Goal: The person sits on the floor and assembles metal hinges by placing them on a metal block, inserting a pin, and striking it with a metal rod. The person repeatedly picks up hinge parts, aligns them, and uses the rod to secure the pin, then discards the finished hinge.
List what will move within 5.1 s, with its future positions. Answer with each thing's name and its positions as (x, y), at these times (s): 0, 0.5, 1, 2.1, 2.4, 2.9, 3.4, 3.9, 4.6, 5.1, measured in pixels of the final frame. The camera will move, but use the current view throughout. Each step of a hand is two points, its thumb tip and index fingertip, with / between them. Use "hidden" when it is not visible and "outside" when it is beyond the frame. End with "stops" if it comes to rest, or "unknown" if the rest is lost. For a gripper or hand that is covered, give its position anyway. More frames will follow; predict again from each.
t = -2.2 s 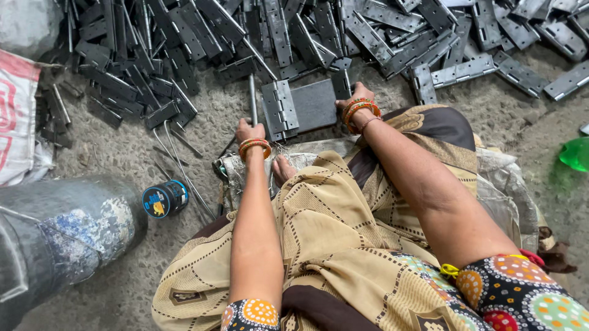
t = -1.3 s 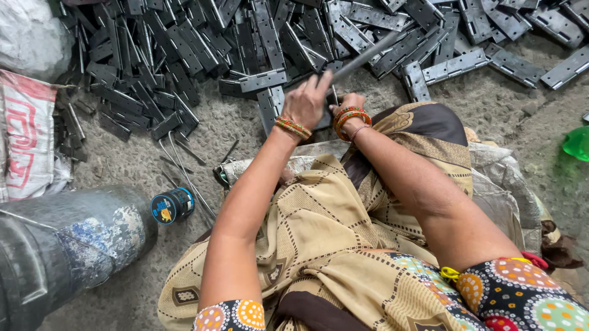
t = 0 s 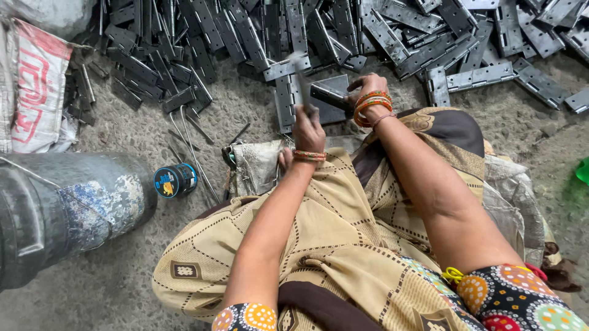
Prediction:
metal rod: (302, 85) (301, 54) (332, 103) (322, 84) (313, 100) (260, 99) (254, 110) stops
steel hinge: (331, 96) (340, 92) (339, 103) (347, 96) (345, 94) (301, 101) (269, 104) hidden hidden hidden
stack of steel hinges: (290, 103) (290, 103) (290, 103) (290, 103) (290, 103) (290, 103) (281, 106) (283, 110) (289, 122) (299, 110)
left hand: (315, 102)/(314, 101) (314, 100)/(315, 103) (328, 127)/(320, 130) (313, 121)/(306, 121) (304, 129)/(301, 131) (275, 116)/(269, 118) (309, 106)/(288, 103) (314, 121)/(291, 114) (320, 128)/(305, 115) (319, 108)/(313, 93)
right hand: (347, 101)/(352, 89) (367, 69)/(372, 65) (347, 99)/(362, 84) (356, 104)/(375, 101) (359, 105)/(377, 106) (332, 100)/(335, 96) (325, 101)/(331, 96) (322, 110)/(326, 102) (306, 113)/(314, 113) (318, 116)/(316, 94)

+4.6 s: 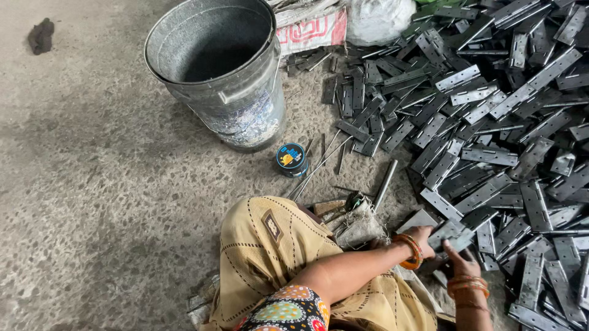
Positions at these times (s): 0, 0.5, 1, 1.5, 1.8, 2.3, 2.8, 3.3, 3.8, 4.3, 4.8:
metal rod: (385, 186) (385, 186) (406, 181) (399, 188) (405, 186) (471, 99) (475, 225) (490, 197) (456, 101) (469, 216) (473, 226)
stack of steel hinges: (449, 239) (473, 248) (494, 234) stops
left hand: (437, 259)/(431, 237) (453, 247)/(464, 235) (405, 207)/(401, 192) (405, 206)/(398, 200) (411, 196)/(405, 201) (527, 155)/(530, 125) (460, 238)/(460, 232) (505, 232)/(509, 226) (497, 191)/(496, 170) (445, 229)/(449, 217) (455, 238)/(453, 225)
right hand: (445, 240)/(445, 246) (455, 254)/(472, 240) (464, 238)/(478, 227) (459, 236)/(471, 225) (458, 234)/(472, 225) stops

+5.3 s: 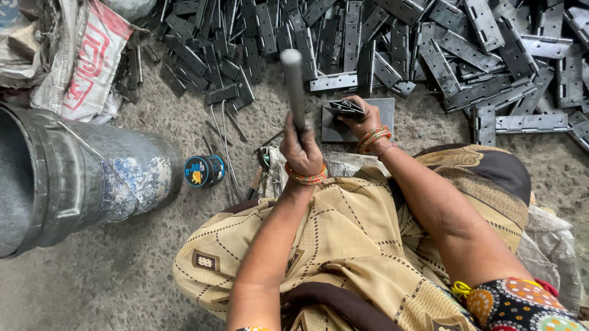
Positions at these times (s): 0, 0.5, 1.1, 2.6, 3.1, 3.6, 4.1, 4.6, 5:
metal rod: (294, 92) (304, 96) (281, 100) stops
stack of steel hinges: (345, 109) (344, 109) (360, 102) (136, 182) hidden hidden hidden hidden hidden
steel hinge: (307, 53) (307, 53) (307, 53) (307, 53) (307, 53) (307, 53) (299, 48) (298, 71) (271, 33)
left hand: (307, 129)/(295, 113) (304, 124)/(305, 123) (297, 122)/(289, 116) (139, 200)/(147, 180) (69, 125)/(72, 119) (284, 100)/(285, 99) (313, 67)/(289, 60) (300, 77)/(299, 77) (287, 60)/(278, 51)
right hand: (339, 119)/(343, 104) (337, 121)/(340, 105) (359, 103)/(363, 100) (244, 190)/(232, 167) (338, 135)/(332, 119) (395, 95)/(395, 92) (385, 93)/(383, 91) (376, 92)/(375, 90) (370, 102)/(371, 102)

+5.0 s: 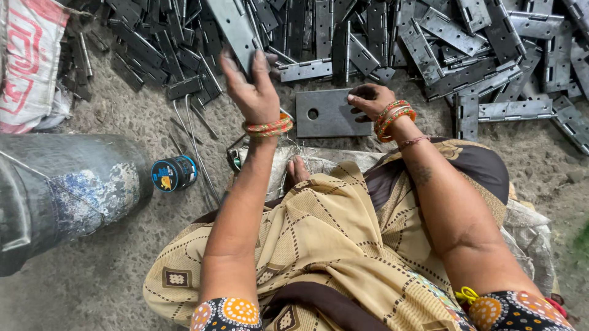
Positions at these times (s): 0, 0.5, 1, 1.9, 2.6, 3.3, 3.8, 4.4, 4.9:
metal rod: (283, 114) (283, 114) (283, 114) (283, 114) (283, 114) (283, 114) (263, 85) (252, 67) (352, 101)
steel hinge: (237, 32) (332, 105) (346, 92) (331, 98) (273, 71) (340, 91) (345, 78) (355, 111) (355, 111)
left hand: (257, 60)/(246, 50) (329, 126)/(322, 118) (339, 113)/(339, 107) (324, 113)/(327, 112) (289, 94)/(285, 85) (327, 111)/(322, 113) (275, 105)/(254, 104) (252, 94)/(259, 106) (317, 132)/(308, 131)
right hand: (350, 97)/(351, 96) (342, 106)/(347, 106) (346, 98)/(345, 88) (340, 98)/(336, 90) (369, 72)/(371, 65) (333, 93)/(336, 90) (344, 105)/(346, 71) (374, 72)/(387, 62) (405, 69)/(421, 56)

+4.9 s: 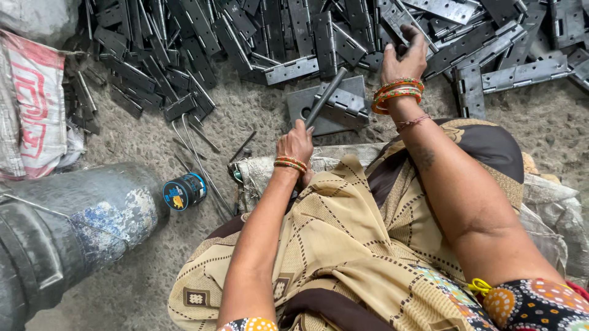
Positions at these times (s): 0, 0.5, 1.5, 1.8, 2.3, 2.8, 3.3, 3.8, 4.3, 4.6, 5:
metal rod: (325, 98) (282, 91) (308, 127) (274, 107) (247, 119) stops
steel hinge: (342, 106) (333, 102) (345, 100) (343, 100) (310, 134) hidden hidden hidden hidden hidden hidden
steel hinge: (292, 70) (292, 70) (292, 70) (292, 70) (292, 70) (292, 70) (292, 70) (295, 70) (270, 94) (218, 49) (302, 108)
left hand: (311, 127)/(301, 127) (282, 118)/(277, 124) (300, 140)/(296, 137) (278, 128)/(277, 127) (296, 122)/(299, 123) outside (245, 99)/(241, 93) (284, 74)/(286, 58) (275, 100)/(277, 98) (240, 80)/(240, 71) (303, 123)/(297, 118)
right hand: (391, 45)/(405, 28) (349, 109)/(368, 69) (362, 106)/(383, 93) (362, 102)/(377, 92) (339, 124)/(339, 120) (355, 81)/(354, 75) (356, 72)/(356, 68) (345, 76)/(344, 72) (338, 77)/(338, 73) (336, 85)/(338, 81) (328, 100)/(333, 95)

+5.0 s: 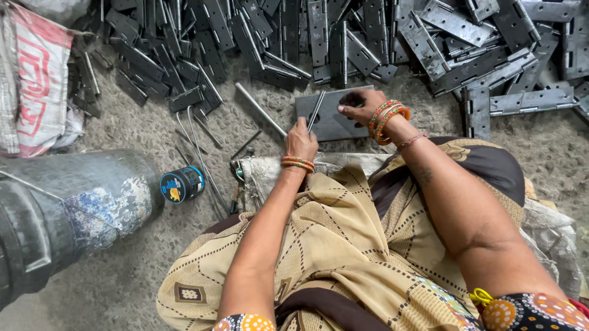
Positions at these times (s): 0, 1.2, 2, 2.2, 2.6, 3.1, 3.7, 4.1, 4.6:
metal rod: (262, 111) (262, 111) (262, 111) (262, 111) (262, 111) (262, 111) (262, 111) (256, 117) (246, 94)
steel hinge: (315, 112) (350, 82) (312, 77) (283, 106) (315, 108) (316, 111) (355, 107) (353, 88) (349, 108)
left hand: (312, 127)/(306, 122) (345, 108)/(330, 84) (311, 101)/(312, 96) (292, 109)/(284, 98) (310, 119)/(310, 123) (314, 126)/(312, 134) (343, 128)/(336, 131) (282, 128)/(263, 125) (260, 116)/(265, 122)
right hand: (340, 107)/(344, 103) (357, 73)/(355, 72) (359, 81)/(354, 83) (371, 70)/(364, 69) (370, 73)/(364, 70) (371, 75)/(366, 69) (355, 95)/(360, 87) (359, 100)/(356, 75) (379, 67)/(379, 56)

